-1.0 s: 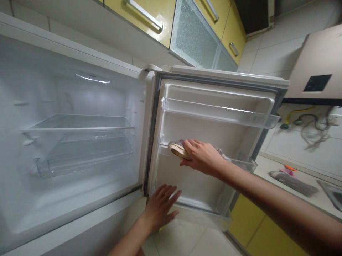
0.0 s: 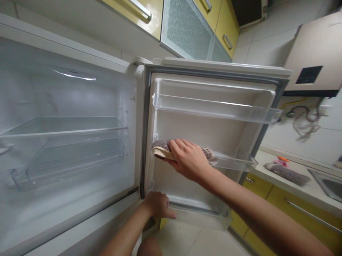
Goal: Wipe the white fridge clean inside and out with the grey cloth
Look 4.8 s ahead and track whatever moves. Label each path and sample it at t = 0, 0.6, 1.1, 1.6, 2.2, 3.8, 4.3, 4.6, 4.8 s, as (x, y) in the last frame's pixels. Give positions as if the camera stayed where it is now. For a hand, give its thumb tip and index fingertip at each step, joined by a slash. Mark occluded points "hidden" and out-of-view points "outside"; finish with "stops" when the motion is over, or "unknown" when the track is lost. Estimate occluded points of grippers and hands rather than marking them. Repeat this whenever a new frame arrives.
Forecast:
grey cloth: (174, 151) (189, 155) (189, 156) (213, 160) (178, 159) (161, 151) (279, 144) (212, 163) (184, 157)
right hand: (166, 158)/(173, 151) (172, 158)/(186, 153) (184, 167)/(191, 157) (211, 164)/(201, 155) (174, 164)/(185, 151) (149, 153)/(162, 148) (214, 155)/(223, 152) (201, 165)/(219, 160) (176, 165)/(192, 154)

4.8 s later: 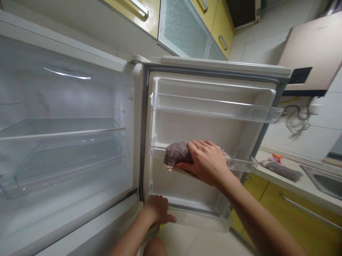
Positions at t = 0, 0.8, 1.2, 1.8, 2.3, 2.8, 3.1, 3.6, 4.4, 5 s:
grey cloth: (184, 156) (224, 161) (213, 157) (158, 150) (210, 157) (185, 153) (177, 154) (211, 157) (158, 149) (202, 158)
right hand: (176, 164)/(192, 154) (226, 167)/(227, 159) (212, 160)/(217, 157) (160, 150)/(160, 149) (203, 157)/(210, 153) (190, 153)/(190, 152) (181, 152)/(181, 154) (212, 157)/(213, 155) (163, 150)/(161, 150) (204, 160)/(207, 155)

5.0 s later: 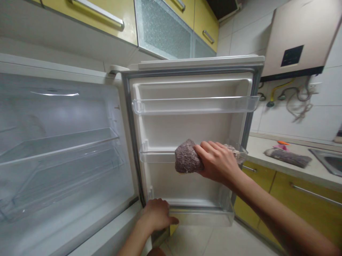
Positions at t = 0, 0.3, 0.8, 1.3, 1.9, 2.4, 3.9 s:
grey cloth: (193, 157) (200, 159) (159, 157) (189, 158) (148, 156) (153, 156) (165, 156)
right hand: (196, 159)/(198, 154) (203, 161)/(204, 155) (162, 159)/(162, 153) (191, 161)/(193, 156) (154, 159)/(153, 153) (156, 160)/(157, 153) (168, 162)/(171, 153)

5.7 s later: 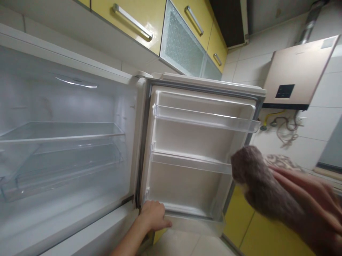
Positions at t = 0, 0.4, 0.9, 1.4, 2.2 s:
grey cloth: (265, 183) (181, 146) (181, 133) (215, 151) (184, 135)
right hand: (268, 191)/(264, 169) (183, 143)/(177, 139) (180, 135)/(170, 132) (216, 153)/(205, 153) (183, 135)/(173, 131)

